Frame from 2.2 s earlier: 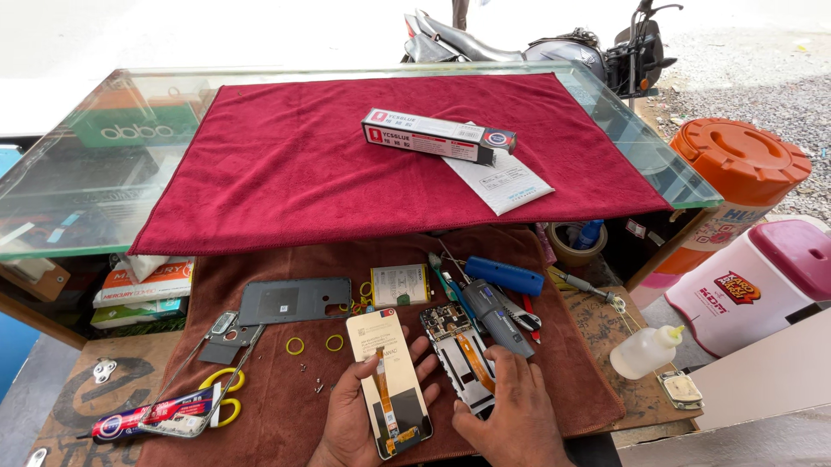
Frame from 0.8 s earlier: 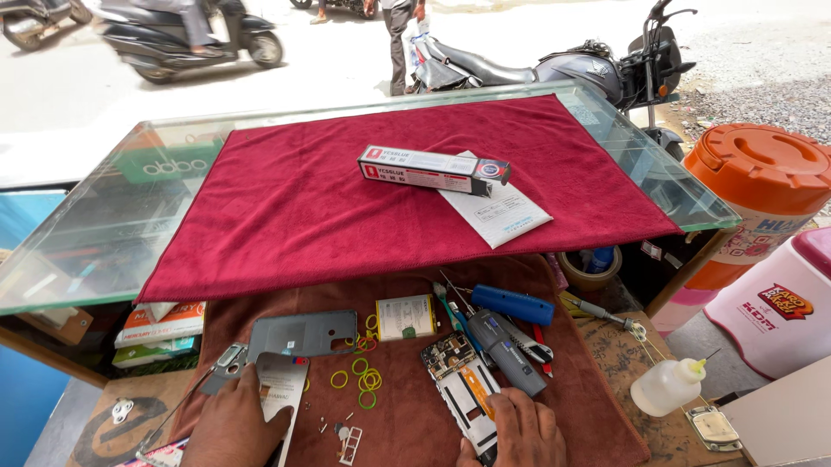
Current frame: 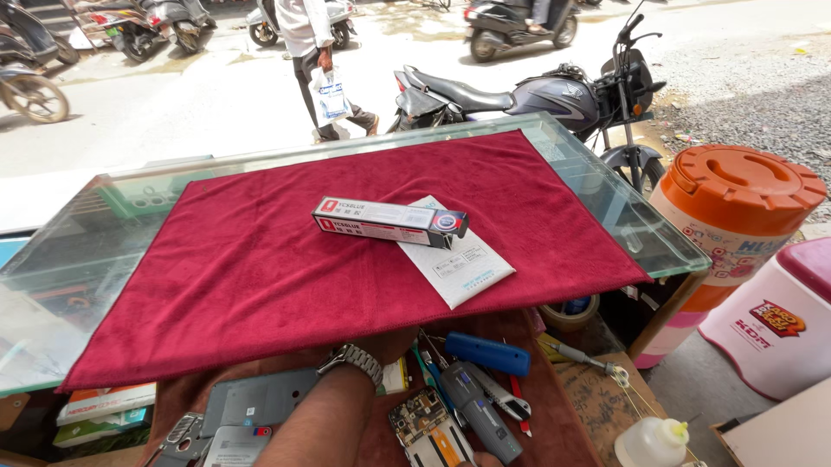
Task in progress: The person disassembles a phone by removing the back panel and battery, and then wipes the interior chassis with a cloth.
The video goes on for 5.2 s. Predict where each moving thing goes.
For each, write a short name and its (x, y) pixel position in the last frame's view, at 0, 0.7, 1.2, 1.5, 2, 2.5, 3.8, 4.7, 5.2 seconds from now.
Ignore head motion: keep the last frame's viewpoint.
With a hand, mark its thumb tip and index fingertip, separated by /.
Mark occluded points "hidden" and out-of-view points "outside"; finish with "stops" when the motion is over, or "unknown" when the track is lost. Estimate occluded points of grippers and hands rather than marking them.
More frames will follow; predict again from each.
metal phone chassis: (432, 441) (432, 441) (432, 441) (432, 441) (432, 441) (432, 441) (432, 441) (432, 441) (433, 459)
small white wiping cloth: hidden (376, 421) outside outside outside outside outside outside (495, 455)
translucent squeeze bottle with yellow nozzle: (651, 445) (651, 445) (651, 445) (521, 427) (372, 457) (378, 457) (558, 413) (560, 426) (560, 426)
left hand: (422, 308)/(417, 289) (364, 440)/(358, 427) outside/(320, 457) outside/(336, 459) outside/(348, 457) outside/(348, 458) outside/(345, 462) outside/(378, 463) (406, 447)/(385, 399)
right hand: (452, 452)/(464, 441) (503, 421)/(527, 405) (573, 424)/(613, 408) (498, 431)/(523, 392) (405, 457)/(374, 423) (411, 456)/(379, 429) (545, 405)/(573, 385) outside (509, 457)/(502, 445)

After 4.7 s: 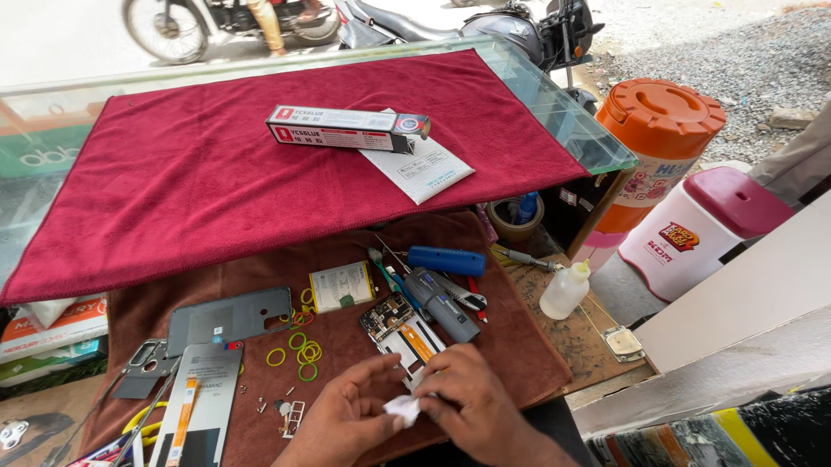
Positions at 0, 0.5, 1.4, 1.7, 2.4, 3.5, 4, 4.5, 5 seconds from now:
metal phone chassis: (408, 341) (443, 367) (371, 399) (368, 397) stops
small white wiping cloth: (403, 410) (505, 353) (433, 354) (391, 337) (386, 328) (375, 322) (404, 332) (438, 359) (399, 327)
left hand: (401, 424)/(404, 355) (426, 346)/(403, 308) (337, 327)/(392, 342) (339, 331)/(389, 339) (334, 329)/(385, 337) (346, 330)/(392, 344) (340, 329)/(393, 344) stops
right hand: (424, 403)/(424, 393) (518, 354)/(511, 345) (418, 350)/(419, 345) (391, 331)/(385, 328) (383, 325)/(386, 325) (367, 330)/(371, 319) (412, 332)/(415, 331) (433, 337)/(441, 338) (390, 332)/(389, 323)

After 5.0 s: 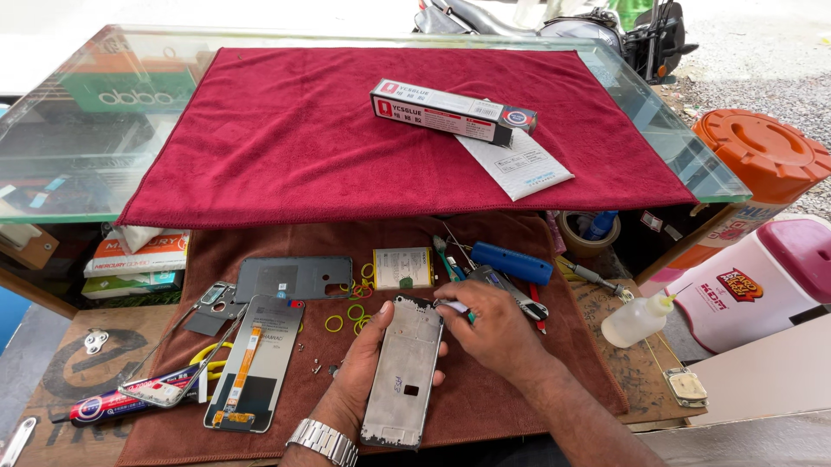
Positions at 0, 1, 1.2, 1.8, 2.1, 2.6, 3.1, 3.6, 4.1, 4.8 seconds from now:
metal phone chassis: (404, 371) (400, 376) (401, 377) (413, 342) (408, 364) (417, 346) (411, 346) (404, 343) (409, 412) (391, 400)
small white wiping cloth: (451, 307) (452, 322) (449, 324) (437, 276) (444, 299) (454, 338) (464, 376) (470, 382) (468, 368) (464, 349)
left hand: (385, 303)/(433, 323) (404, 350)/(428, 319) (403, 350)/(427, 322) (414, 302)/(418, 290) (409, 314)/(427, 310) (410, 302)/(420, 296) (404, 300)/(414, 296) (383, 300)/(399, 289) (422, 355)/(475, 378) (397, 343)/(446, 360)
right hand: (441, 311)/(439, 302) (446, 320)/(447, 320) (441, 322)/(445, 325) (428, 275)/(438, 274) (432, 283)/(439, 290) (426, 296)/(440, 297) (447, 375)/(457, 380) (457, 379)/(464, 383) (462, 354)/(475, 347) (448, 346)/(455, 347)

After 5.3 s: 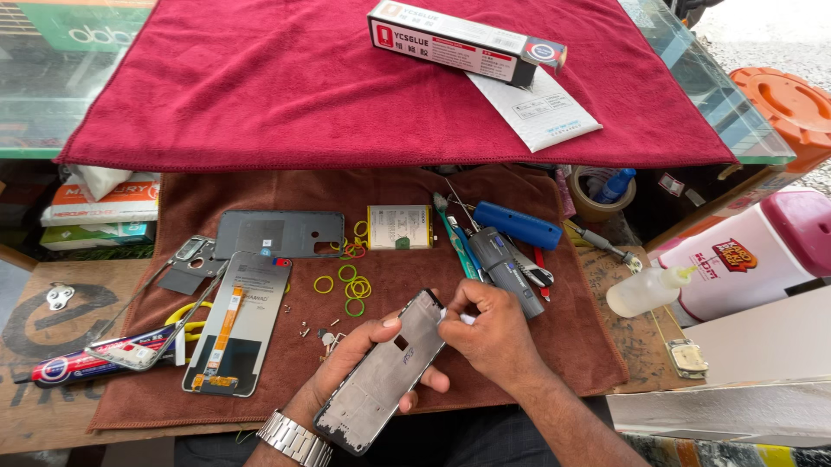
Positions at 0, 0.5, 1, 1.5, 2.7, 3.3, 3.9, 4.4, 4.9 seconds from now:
metal phone chassis: (383, 372) (383, 373) (391, 391) (406, 399) (424, 411) (408, 372) (400, 346) (381, 311) (372, 312)
small white wiping cloth: (460, 318) (463, 337) (471, 328) (493, 317) (509, 370) (475, 311) (426, 360) (429, 381) (469, 368)
left hand: (393, 315)/(437, 315) (384, 307)/(441, 303) (405, 325)/(451, 369) (424, 341)/(484, 321) (392, 340)/(470, 328) (398, 327)/(441, 283) (352, 293)/(388, 267) (322, 270)/(347, 224) (291, 264)/(329, 221)
right hand: (444, 318)/(453, 324) (464, 330)/(469, 335) (457, 325)/(460, 329) (469, 311)/(475, 314) (513, 343)/(527, 351) (472, 301)/(478, 307) (430, 347)/(439, 354) (434, 365)/(435, 382) (476, 360)/(480, 364)

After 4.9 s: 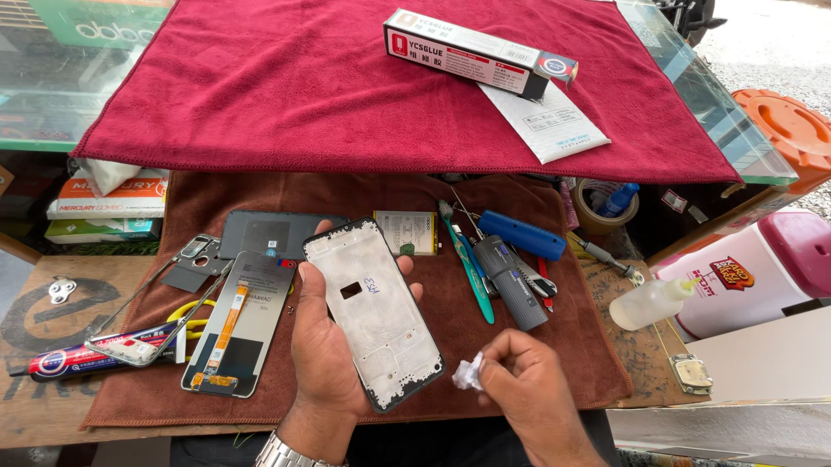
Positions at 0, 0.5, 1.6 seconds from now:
metal phone chassis: (374, 315) (390, 324) (421, 343)
small white wiping cloth: (469, 374) (453, 386) (473, 348)
left hand: (295, 265)/(333, 223) (324, 265)/(398, 244) (401, 268)/(396, 257)
right hand: (476, 366)/(479, 370) (457, 368)/(460, 370) (482, 339)/(483, 333)

